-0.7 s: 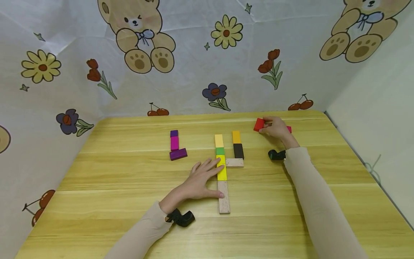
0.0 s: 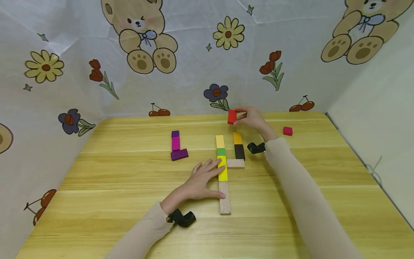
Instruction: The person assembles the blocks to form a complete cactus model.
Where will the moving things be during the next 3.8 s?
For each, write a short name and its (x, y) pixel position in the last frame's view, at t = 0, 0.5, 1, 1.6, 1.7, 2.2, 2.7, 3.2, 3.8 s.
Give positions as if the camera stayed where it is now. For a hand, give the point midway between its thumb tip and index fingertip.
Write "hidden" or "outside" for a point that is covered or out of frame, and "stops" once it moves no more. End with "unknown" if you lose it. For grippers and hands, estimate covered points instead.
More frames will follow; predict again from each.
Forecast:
red rectangular block: (232, 117) (221, 124) (219, 129) stops
right hand: (237, 116) (225, 124) (224, 128) (224, 129) (224, 129) (227, 123) (266, 121) (295, 124) (294, 129)

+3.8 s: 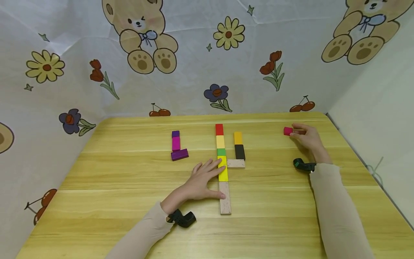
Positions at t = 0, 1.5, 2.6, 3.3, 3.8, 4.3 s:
small pink block: (288, 131) (247, 111) (219, 119) stops
right hand: (295, 129) (253, 111) (224, 118) (224, 120) (229, 115) (242, 136)

